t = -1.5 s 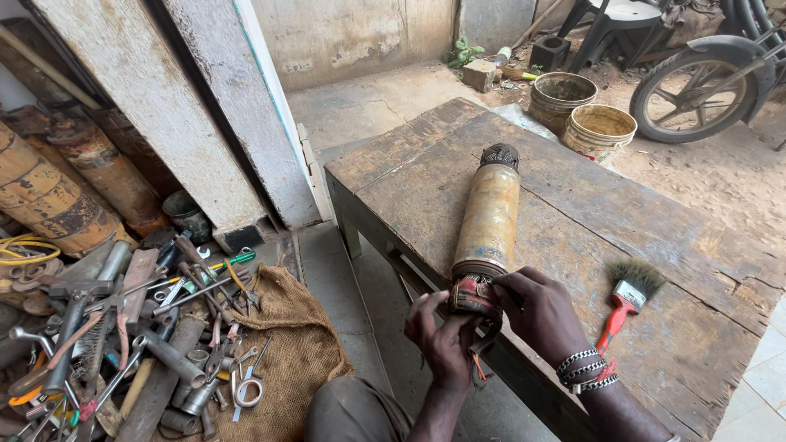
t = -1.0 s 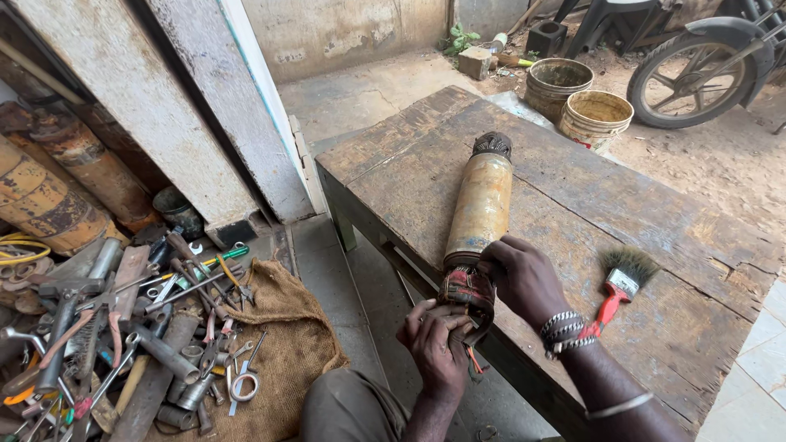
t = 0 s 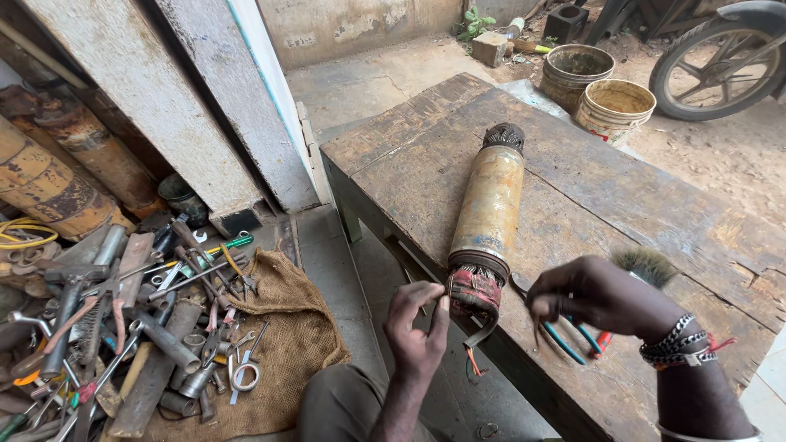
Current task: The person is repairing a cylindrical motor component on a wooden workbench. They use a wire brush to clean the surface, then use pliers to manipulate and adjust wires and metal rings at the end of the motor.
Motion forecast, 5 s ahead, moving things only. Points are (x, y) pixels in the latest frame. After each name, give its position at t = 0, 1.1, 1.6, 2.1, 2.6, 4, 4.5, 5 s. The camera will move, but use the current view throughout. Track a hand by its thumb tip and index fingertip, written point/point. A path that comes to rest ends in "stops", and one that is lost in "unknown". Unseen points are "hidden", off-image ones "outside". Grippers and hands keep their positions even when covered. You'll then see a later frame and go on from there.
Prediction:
left hand: (449, 297)/(446, 289) (453, 281)/(467, 270) (479, 323)/(471, 297) (466, 308)/(468, 301) (449, 258)/(447, 240) (462, 266)/(460, 262) stops
right hand: (534, 296)/(528, 292) (506, 292)/(484, 267) (508, 309)/(483, 269) (510, 304)/(484, 269) (501, 299)/(488, 269) (510, 294)/(490, 271) stops

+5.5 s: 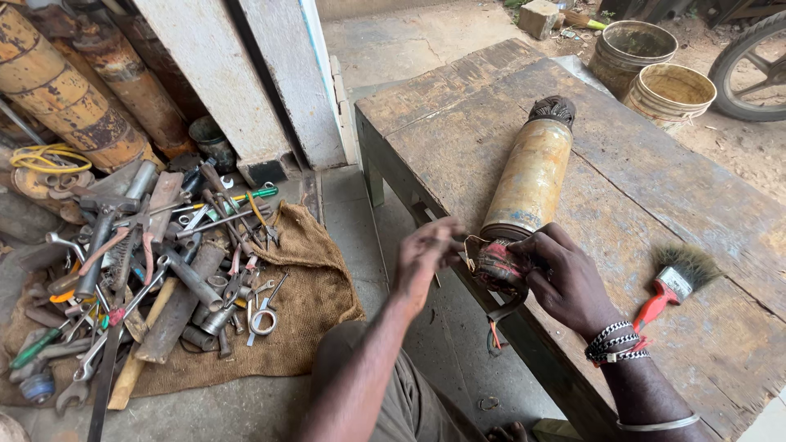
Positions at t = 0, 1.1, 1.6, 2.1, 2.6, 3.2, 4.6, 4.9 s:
blue-handled cutting pliers: hidden hidden hidden hidden hidden hidden (657, 299) (478, 371)
left hand: (453, 241)/(461, 234) (462, 271)/(462, 261) (473, 238)/(471, 231) (482, 236)/(480, 232) (482, 236)/(480, 234) (468, 280)/(466, 273) (470, 273)/(474, 272) (484, 273)/(486, 278)
right hand: (530, 271)/(518, 249) (517, 263)/(512, 245) (517, 265)/(512, 245) (523, 268)/(513, 248) (523, 271)/(516, 249) (534, 270)/(521, 249) (651, 331)/(634, 316) (478, 430)/(470, 387)

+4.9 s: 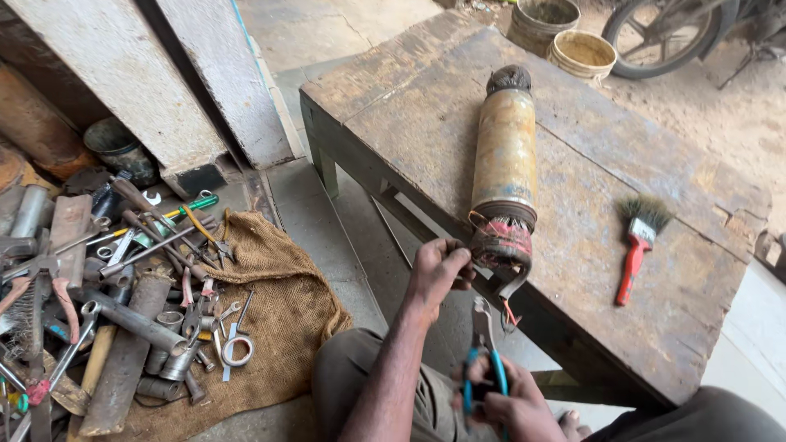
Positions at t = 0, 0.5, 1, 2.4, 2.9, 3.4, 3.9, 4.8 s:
cylindrical motor stator: (505, 163) (505, 163) (505, 163) (505, 163) (502, 162) (506, 161) (520, 162) (523, 163)
blue-handled cutting pliers: (483, 350) (485, 309) (486, 307) (601, 266) stops
left hand: (466, 251)/(467, 256) (466, 257)/(469, 256) (469, 257)/(471, 255) (466, 231)/(462, 235) (441, 230)/(446, 232) (446, 228)/(448, 223) (419, 184)/(427, 185) (471, 257)/(460, 217)
right hand: (488, 405)/(470, 365) (487, 363)/(472, 312) (499, 353)/(471, 312) (517, 276)/(529, 227) (504, 274)/(493, 232) (491, 274)/(493, 229) (497, 272)/(495, 231) (545, 278)/(547, 237)

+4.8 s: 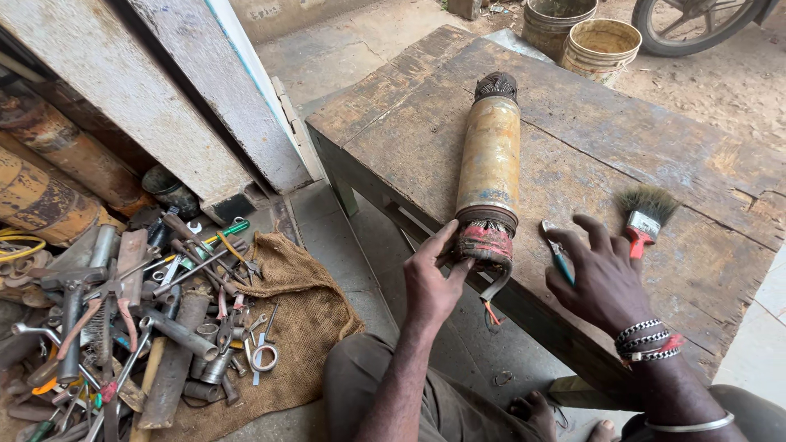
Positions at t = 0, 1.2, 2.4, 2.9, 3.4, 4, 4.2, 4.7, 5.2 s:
cylindrical motor stator: (489, 168) (492, 167) (495, 171) (420, 220) (420, 220) (485, 165) (479, 168) (486, 168) (543, 175)
blue-handled cutting pliers: (559, 254) (559, 254) (589, 235) hidden hidden hidden (642, 248) stops
left hand: (471, 261)/(456, 223) (449, 243)/(452, 236) (475, 265)/(462, 253) (322, 317)/(307, 310) (323, 348)/(304, 340) (520, 253)/(479, 210) (495, 249)/(454, 217) (514, 255)/(468, 214) (513, 281)/(489, 239)
right hand: (552, 277)/(550, 236) (545, 267)/(556, 240) (562, 281)/(582, 256) unknown

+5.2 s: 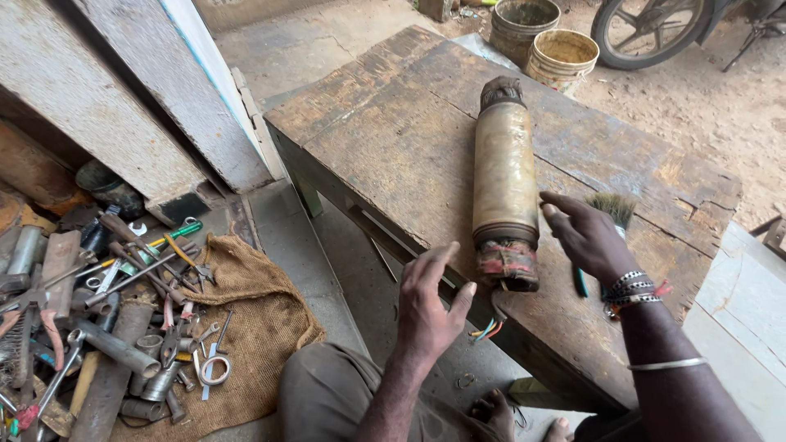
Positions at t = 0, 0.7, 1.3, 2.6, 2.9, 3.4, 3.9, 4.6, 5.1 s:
cylindrical motor stator: (505, 180) (522, 180) (477, 175) (526, 183) (527, 182) (525, 184) (524, 182) (526, 174) (525, 174)
blue-handled cutting pliers: (578, 277) (578, 277) (578, 277) (578, 277) (578, 277) (578, 277) (578, 277) (579, 252) (619, 266)
left hand: (474, 287)/(451, 245) (534, 292)/(514, 230) (500, 286)/(478, 237) (502, 281)/(505, 251) (518, 287)/(519, 256) (524, 320)/(515, 293) (532, 307)/(515, 287) (545, 259)/(561, 267) (536, 247)/(552, 255)
right hand: (551, 210)/(551, 195) (554, 204)/(553, 186) (506, 225)/(511, 215) (557, 213)/(558, 209) (562, 258)/(564, 261) (556, 253)/(557, 253) (566, 254)/(564, 248) (558, 265)/(569, 262) (610, 274)/(615, 276)

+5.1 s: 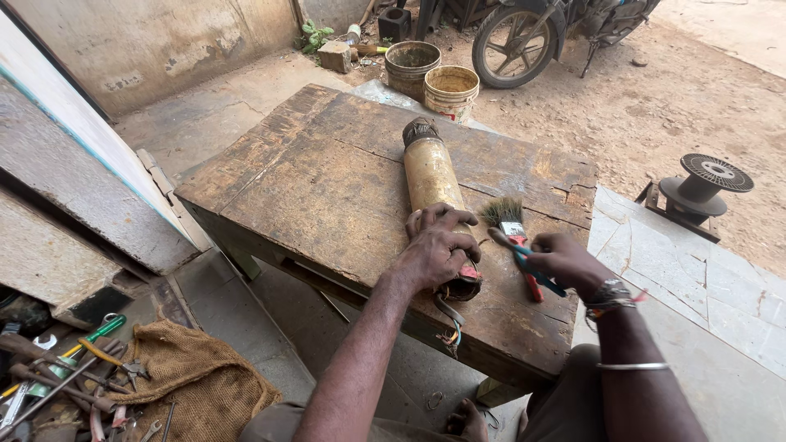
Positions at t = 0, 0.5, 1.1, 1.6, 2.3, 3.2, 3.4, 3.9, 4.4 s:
blue-handled cutting pliers: (521, 255) (556, 258) (514, 256) (503, 254) (531, 245) (502, 262) (495, 267) stops
left hand: (459, 256)/(474, 259) (462, 258)/(478, 254) (459, 257)/(478, 252) (473, 255)/(488, 251) (468, 261)/(482, 255) (466, 254)/(463, 244) (469, 266)/(464, 255) (468, 251)/(470, 244) (464, 248)/(467, 245)
right hand: (525, 264)/(530, 264) (569, 294)/(548, 269) (564, 254)/(540, 271) (548, 248)/(552, 257) (542, 259)/(564, 250) (477, 294)/(478, 285) (478, 299)/(480, 288) (469, 298)/(486, 293) (460, 341)/(470, 338)

